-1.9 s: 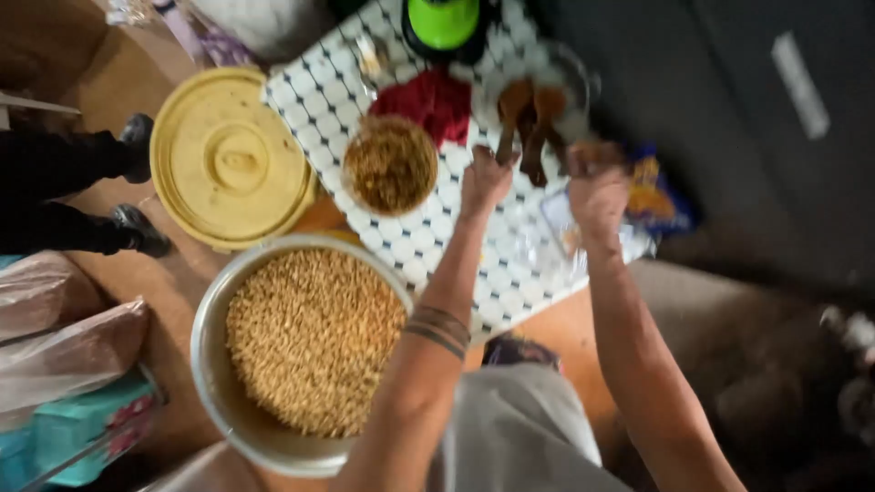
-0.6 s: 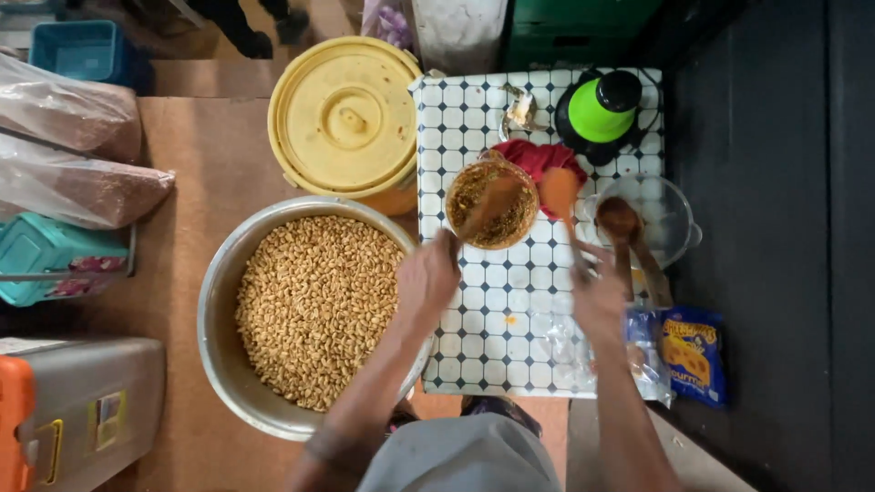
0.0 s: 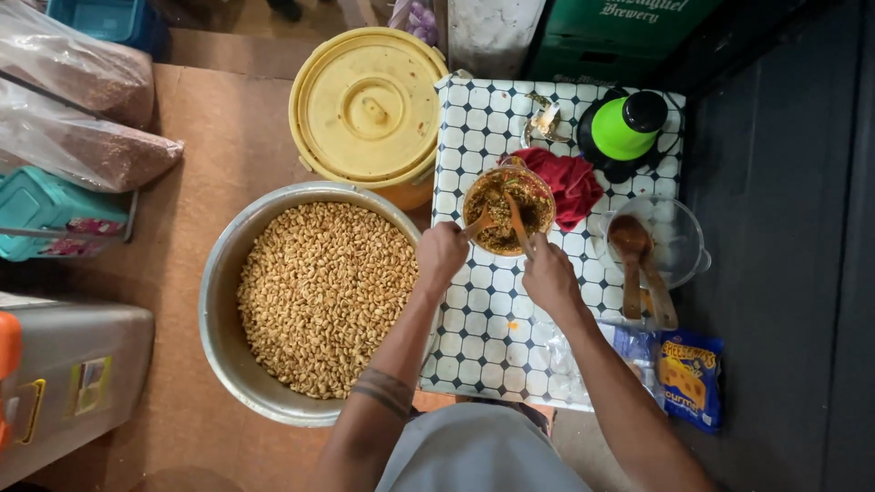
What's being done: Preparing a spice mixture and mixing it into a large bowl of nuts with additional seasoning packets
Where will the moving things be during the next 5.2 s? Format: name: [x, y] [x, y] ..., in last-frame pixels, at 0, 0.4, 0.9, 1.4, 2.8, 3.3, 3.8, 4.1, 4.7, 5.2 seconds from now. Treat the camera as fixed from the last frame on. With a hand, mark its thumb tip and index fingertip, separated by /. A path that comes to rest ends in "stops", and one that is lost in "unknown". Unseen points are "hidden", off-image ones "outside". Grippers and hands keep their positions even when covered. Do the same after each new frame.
brown wooden spoon: [473, 228] [469, 230] [420, 250] [292, 304] [340, 289] [272, 314] [289, 316] [275, 295] [252, 289] [261, 304]
orange wooden spoon with dark handle: [520, 228] [549, 226] [501, 249] [540, 240] [467, 278] [394, 383] [380, 383] [366, 365] [367, 332] [343, 330]
left hand: [467, 237]/[467, 242] [458, 244]/[454, 243] [389, 282]/[395, 278] [277, 341]/[277, 328] [308, 324]/[314, 316] [249, 333]/[257, 336] [265, 332]/[272, 332] [243, 315]/[253, 311] [249, 296]/[250, 298] [259, 316]/[255, 318]
right hand: [529, 263]/[528, 247] [556, 262]/[559, 246] [513, 286]/[518, 263] [548, 269]/[555, 252] [478, 322]/[485, 304] [389, 429]/[398, 422] [378, 414]/[383, 411] [360, 394]/[368, 390] [358, 335]/[364, 336] [334, 337]/[345, 338]

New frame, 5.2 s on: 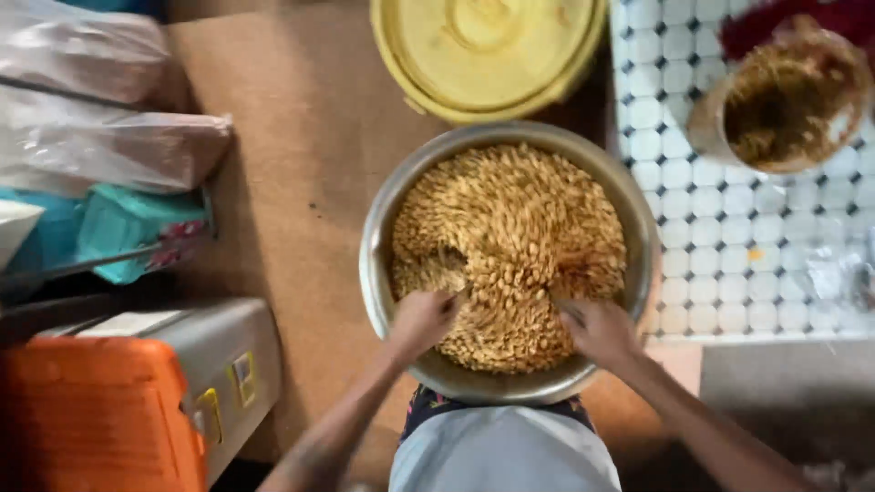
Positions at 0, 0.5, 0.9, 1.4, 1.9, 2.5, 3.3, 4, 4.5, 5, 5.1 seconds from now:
brown wooden spoon: [453, 294] [413, 277] [414, 276] [414, 222] [447, 217] [438, 256] [465, 256] [405, 306] [456, 332] [447, 331] [380, 293]
orange wooden spoon with dark handle: [563, 307] [602, 305] [616, 300] [610, 251] [567, 245] [572, 266] [569, 273] [582, 327] [552, 342] [575, 345] [639, 336]
left hand: [458, 310]/[450, 311] [394, 300]/[398, 300] [389, 301]/[396, 305] [458, 272]/[450, 275] [448, 251]/[442, 256] [432, 267]/[425, 271] [448, 272]/[441, 277] [414, 343]/[409, 346] [463, 341]/[462, 347] [444, 345]/[441, 344] [378, 313]/[381, 316]
right hand: [560, 319]/[563, 314] [627, 342]/[626, 331] [654, 338]/[630, 321] [616, 283]/[606, 252] [566, 253]/[566, 248] [578, 293]/[565, 272] [575, 302]/[587, 293] [591, 357]/[582, 343] [549, 355]/[556, 357] [582, 375]/[587, 360] [641, 360]/[633, 345]

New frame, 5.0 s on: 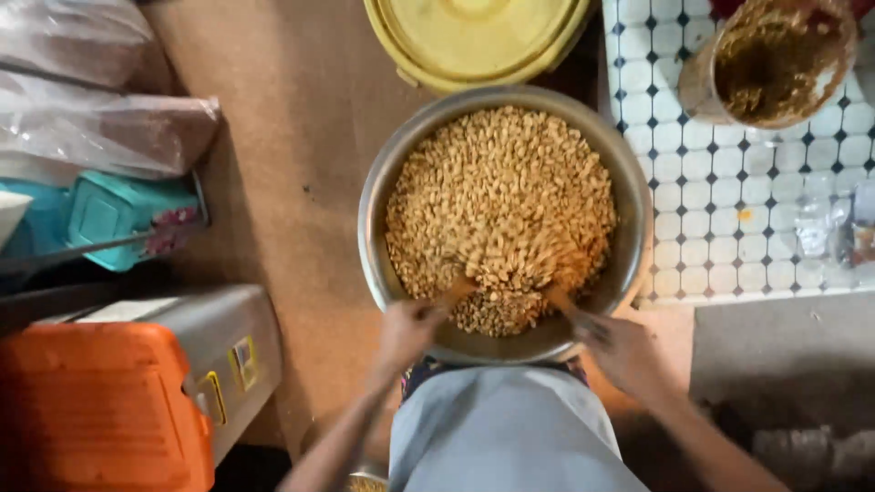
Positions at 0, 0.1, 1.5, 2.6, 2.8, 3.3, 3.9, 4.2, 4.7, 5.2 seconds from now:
brown wooden spoon: [446, 301] [380, 265] [390, 275] [417, 308] [390, 267] [422, 278] [378, 245] [435, 217] [396, 274] [386, 283]
orange wooden spoon with dark handle: [570, 310] [631, 299] [594, 304] [576, 327] [603, 286] [576, 300] [603, 279] [548, 247] [586, 306] [589, 310]
left hand: [444, 313]/[440, 313] [378, 283]/[381, 287] [379, 297]/[376, 299] [406, 321]/[407, 335] [393, 277]/[389, 287] [411, 290]/[399, 295] [376, 261]/[369, 260] [459, 246]/[450, 245] [391, 276]/[396, 267] [400, 317]/[393, 320]
right hand: [578, 338]/[582, 324] [634, 321]/[627, 308] [611, 333]/[592, 311] [587, 344]/[572, 329] [588, 299]/[595, 303] [589, 320]/[587, 316] [611, 312]/[610, 301] [543, 258]/[546, 254] [585, 308]/[609, 308] outside

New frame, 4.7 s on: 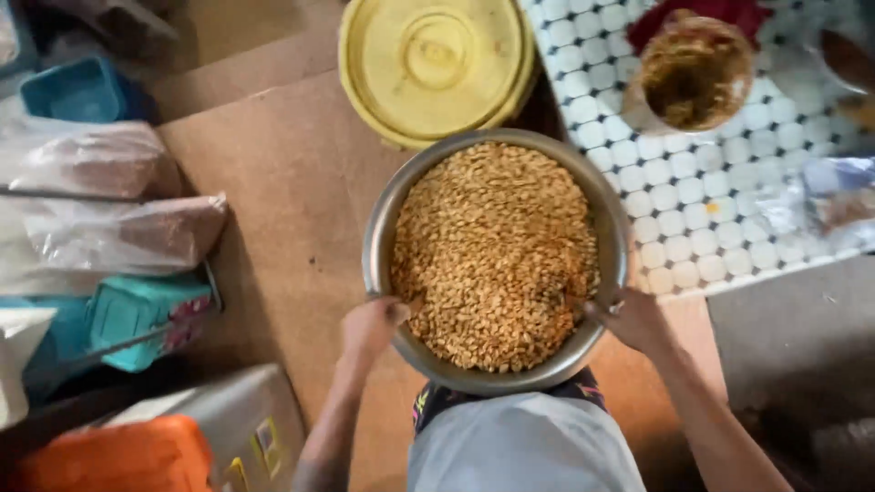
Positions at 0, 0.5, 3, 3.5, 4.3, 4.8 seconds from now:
blue cheese powder packet: hidden outside [461, 264] [466, 272] [456, 271] [710, 172]
left hand: [400, 311]/[404, 302] [415, 348]/[409, 353] [464, 279]/[445, 271] [463, 288]/[451, 295] [475, 291]/[463, 285] [759, 232]/[746, 216]
right hand: [585, 305]/[609, 303] outside unknown

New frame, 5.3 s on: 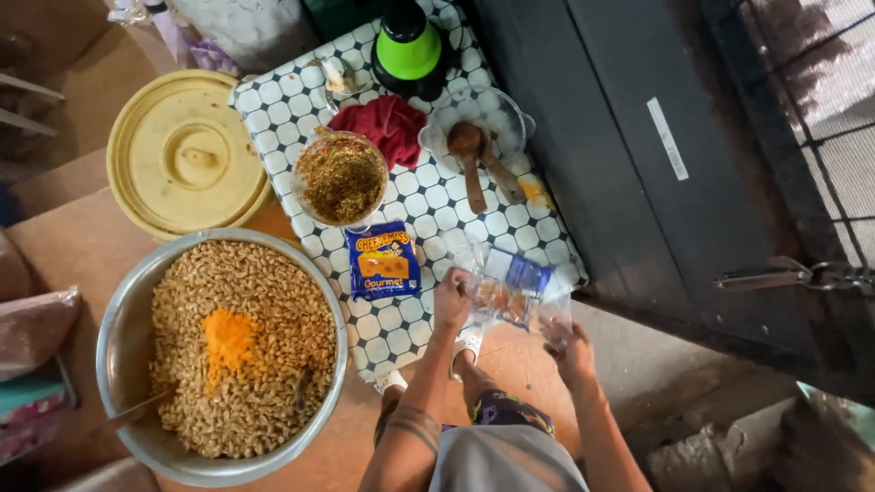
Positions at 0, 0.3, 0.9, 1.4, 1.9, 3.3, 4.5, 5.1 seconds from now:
blue cheese powder packet: [510, 290] [509, 287] [500, 300] [467, 306] [392, 322] outside outside outside
clear plastic bag: [517, 290] [512, 288] [514, 310] [525, 278] [496, 251] stops
left hand: [475, 283]/[469, 277] [467, 291]/[468, 287] [493, 326]/[484, 329] [466, 317]/[461, 305] [362, 323]/[367, 311] outside outside outside
right hand: [552, 320]/[559, 317] [548, 316]/[543, 317] [547, 316]/[533, 313] [565, 276]/[551, 274] [536, 287]/[564, 272] outside outside outside

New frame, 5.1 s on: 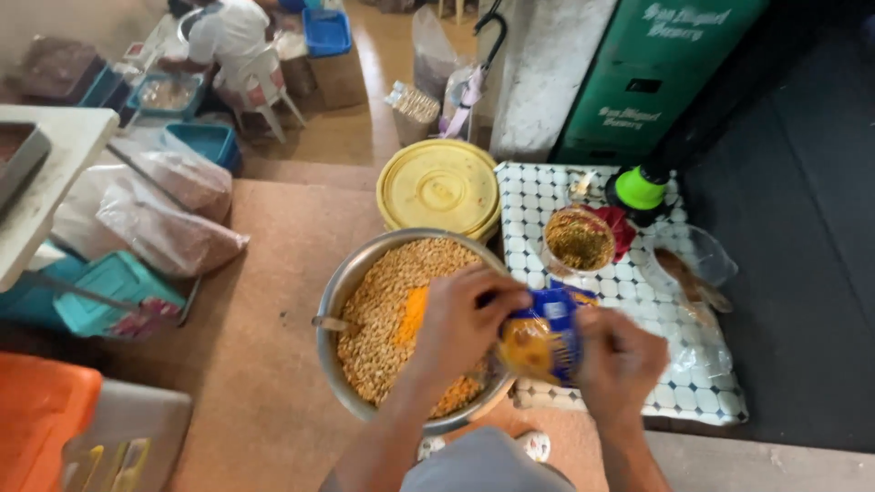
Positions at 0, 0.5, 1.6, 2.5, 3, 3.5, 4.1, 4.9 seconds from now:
blue cheese powder packet: [539, 336] [540, 331] [488, 342] [481, 391] outside [477, 393] [479, 371] [440, 344]
left hand: [531, 340]/[521, 320] [505, 309]/[493, 289] [427, 329]/[429, 317] [513, 442]/[499, 431] [493, 439]/[487, 437] unknown
right hand: [591, 310]/[580, 321] [619, 296]/[608, 312] [548, 300]/[548, 327] unknown

